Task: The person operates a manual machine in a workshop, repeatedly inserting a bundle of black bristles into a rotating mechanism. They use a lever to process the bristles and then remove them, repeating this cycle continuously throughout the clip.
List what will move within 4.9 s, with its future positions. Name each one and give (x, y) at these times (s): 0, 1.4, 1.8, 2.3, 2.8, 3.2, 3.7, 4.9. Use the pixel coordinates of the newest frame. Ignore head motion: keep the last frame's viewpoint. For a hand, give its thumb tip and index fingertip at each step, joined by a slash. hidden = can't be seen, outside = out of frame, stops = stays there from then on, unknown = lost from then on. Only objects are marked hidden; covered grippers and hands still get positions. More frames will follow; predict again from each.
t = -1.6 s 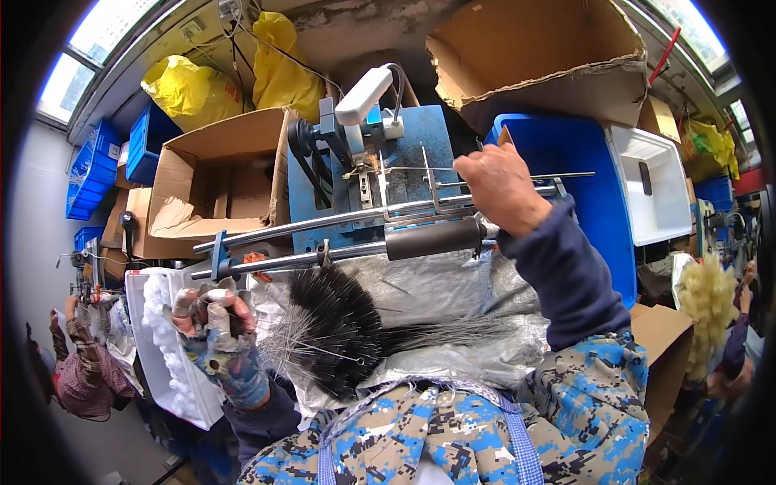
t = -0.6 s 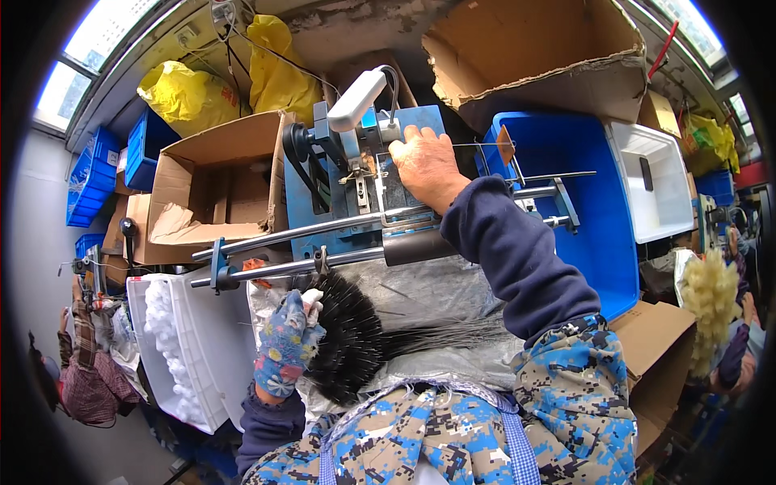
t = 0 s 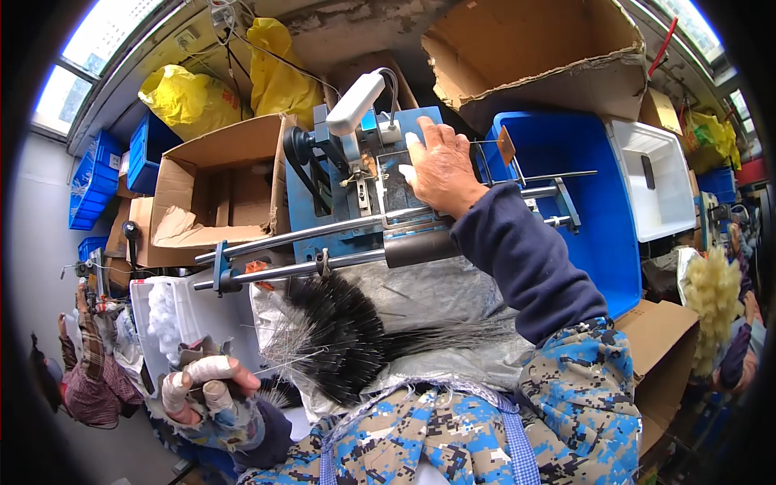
thin wire brush: (289, 361) (303, 360) (401, 277) (463, 147) (463, 148) (463, 143) (445, 145) hidden
thin wire brush: hidden hidden hidden hidden hidden hidden (336, 359) (350, 339)
left hand: (208, 386)/(198, 356) (199, 318)/(187, 292) (319, 317)/(296, 280) (320, 323)/(320, 288) (314, 325)/(315, 301) (268, 359)/(250, 333) (253, 333)/(226, 294) (293, 313)/(268, 281)
right hand: (413, 173)/(419, 148) (476, 216)/(470, 209) (395, 269)/(380, 253) (410, 158)/(408, 156) (407, 157)/(405, 156) (403, 160)/(402, 148) (402, 192)/(417, 153) (370, 347)/(351, 300)

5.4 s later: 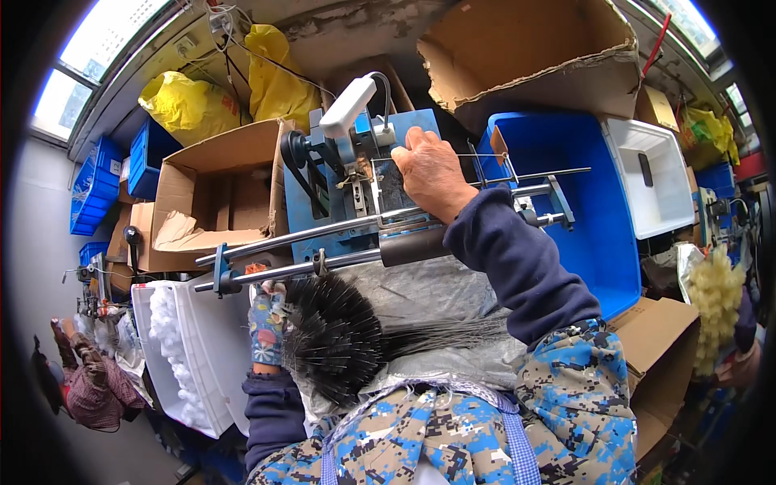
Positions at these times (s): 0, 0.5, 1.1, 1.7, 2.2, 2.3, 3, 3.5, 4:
sliding machine carriage with dark cylindrical grip: (424, 245) (424, 245) (427, 245) (367, 257) (425, 246) stops
thin wire brush: (456, 154) (454, 148) (449, 146) (398, 152) (428, 149) (440, 145) hidden hidden hidden
thin wire brush: hidden hidden hidden (314, 357) (325, 349) (328, 344) (428, 189) (452, 148) (450, 145)
left hand: (281, 291)/(275, 284) (327, 320)/(319, 293) (316, 323)/(300, 296) (253, 346)/(184, 316) (251, 314)/(208, 277) (245, 313)/(212, 278) (292, 307)/(291, 284) (315, 320)/(312, 300) (308, 317)/(296, 282)
right hand: (405, 165)/(403, 164) (403, 165)/(403, 160) (411, 183)/(419, 151) (357, 203)/(373, 162) (436, 159)/(437, 150) (437, 159)/(434, 157) (410, 195)/(403, 189) (401, 163)/(399, 160) (398, 163)/(395, 157)

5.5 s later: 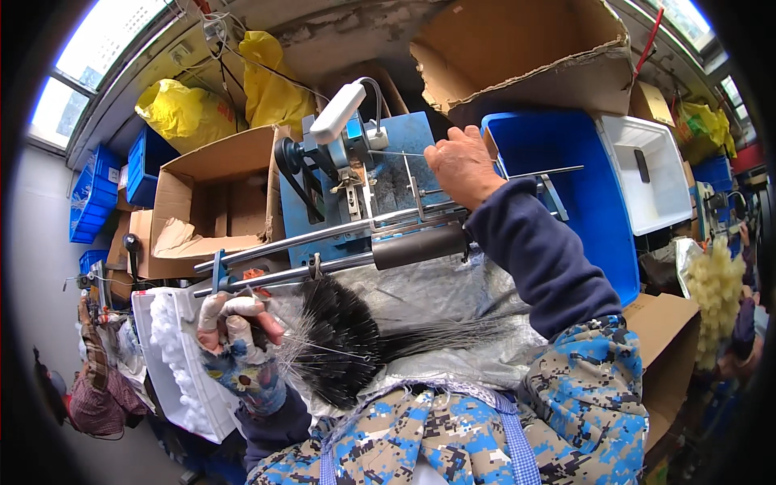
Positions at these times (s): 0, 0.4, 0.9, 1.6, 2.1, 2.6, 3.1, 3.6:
sliding machine carriage with dark cylindrical grip: (420, 246) (420, 246) (420, 246) (420, 246) (416, 250) (373, 258) (419, 244) (419, 244)
thin wire brush: (327, 349) (348, 331) (444, 147) (440, 146) (438, 148) (402, 155) (421, 160) hidden
thin wire brush: hidden hidden hidden (325, 355) (339, 357) (334, 352) (317, 351) (395, 272)
left hand: (228, 325)/(211, 290) (320, 340)/(304, 312) (297, 303)/(289, 286) (258, 333)/(185, 299) (275, 324)/(216, 284) (274, 315)/(226, 282) (229, 321)/(190, 292) (313, 316)/(298, 293)
right hand: (443, 168)/(443, 170) (361, 337)/(338, 307) (392, 165)/(391, 163) (386, 166)/(384, 165) (399, 198)/(412, 164) (364, 206)/(374, 171) (441, 175)/(440, 173) (385, 263)/(374, 254)

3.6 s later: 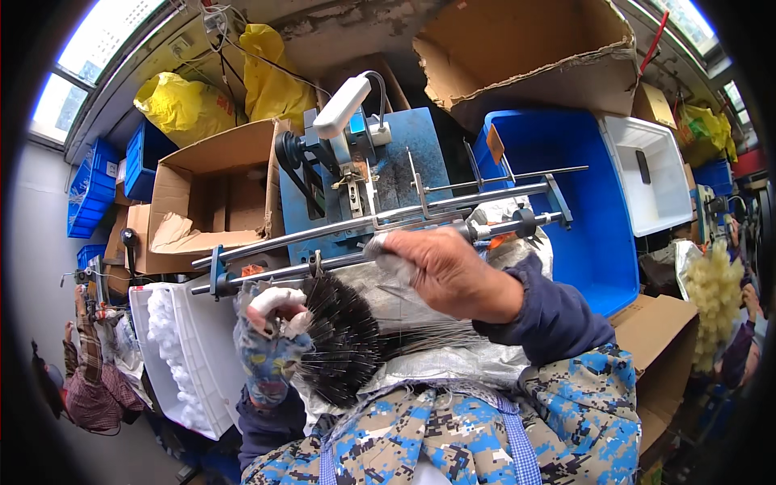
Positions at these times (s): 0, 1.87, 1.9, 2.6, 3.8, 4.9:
sliding machine carriage with dark cylindrical grip: (423, 238) (397, 250) (392, 252) (423, 243) stops
thin wire brush: (398, 269) (423, 147) (419, 147) (417, 146) hidden hidden
thin wire brush: hidden hidden hidden (328, 356) (345, 319) (378, 329)
left hand: (313, 313)/(298, 290) (288, 310)/(257, 274) (279, 313)/(234, 279) (244, 338)/(193, 308) (265, 290)/(247, 259) (335, 303)/(330, 283)
right hand: (388, 261)/(377, 251) (384, 197)/(398, 158) (376, 198)/(392, 158) (437, 153)/(433, 148) (444, 317)/(430, 300) (417, 332)/(392, 294)

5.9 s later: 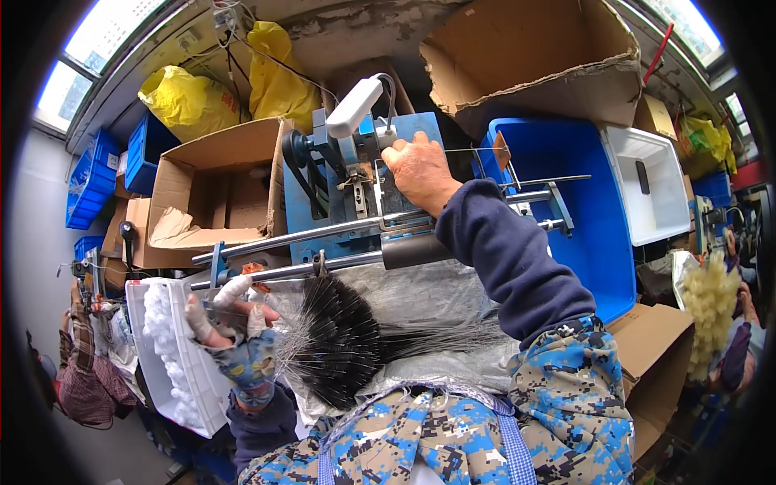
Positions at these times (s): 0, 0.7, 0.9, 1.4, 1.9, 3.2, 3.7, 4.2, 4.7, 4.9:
sliding machine carriage with dark cylindrical grip: (427, 247) (424, 248) (416, 250) (411, 250) (426, 248) (426, 248) (426, 248) (426, 248) (417, 250) (385, 256)
thin wire brush: hidden (342, 349) (343, 345) (329, 348) (296, 354) (455, 152) (456, 153) (453, 148) (443, 150) (417, 153)
left hand: (259, 307)/(192, 284) (280, 310)/(239, 271) (285, 304)/(247, 266) (265, 301)/(240, 268) (202, 312)/(188, 280) (318, 335)/(323, 305) (318, 326)/(326, 290) (266, 337)/(257, 300) (241, 316)/(241, 284) (245, 320)/(249, 290)
right hand: (397, 165)/(394, 162) (411, 196)/(425, 162) (399, 195)/(414, 159) (399, 200)/(413, 171) (473, 219)/(470, 215) (403, 165)/(399, 160) (403, 165)/(399, 160) (400, 167)/(403, 147) (401, 195)/(416, 160) (369, 200)/(388, 161)

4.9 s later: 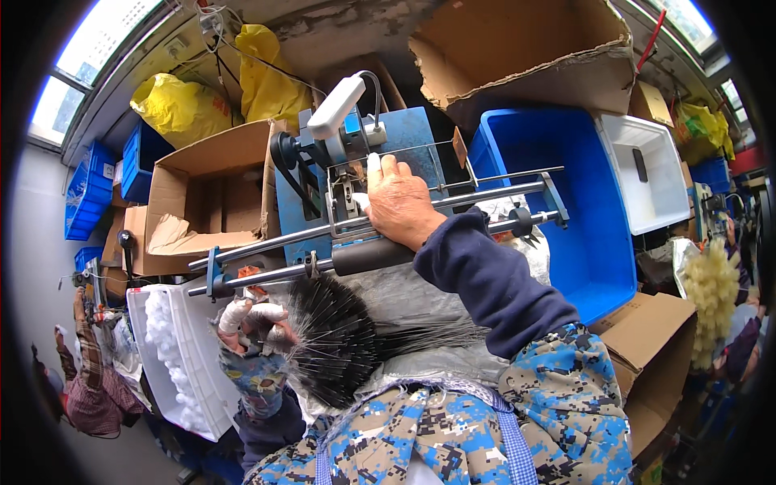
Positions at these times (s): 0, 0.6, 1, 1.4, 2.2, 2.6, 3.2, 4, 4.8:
sliding machine carriage with dark cylindrical grip: (377, 255) (417, 245) (417, 245) (417, 245) (417, 245) (417, 245) (417, 245) (416, 245) hidden
thin wire brush: (406, 149) (422, 146) hidden hidden hidden hidden hidden hidden hidden
thin wire brush: (324, 349) (331, 344) (339, 337) (413, 232) (444, 147) (444, 147) (438, 144) (438, 144) (402, 150)
left hand: (240, 326)/(241, 296) (270, 315)/(246, 276) (288, 311)/(258, 277) (264, 315)/(222, 291) (285, 305)/(248, 273) (288, 305)/(251, 270) (293, 303)/(259, 269) (308, 279)/(284, 239) (498, 140)/(490, 129)
right hand: (359, 199)/(377, 158) (438, 152)/(433, 147) (394, 320)/(381, 282) (401, 244)/(380, 218) (392, 163)/(390, 158) (391, 162)/(389, 158) (382, 161)/(384, 159) (402, 195)/(414, 157) (406, 204)/(408, 174)

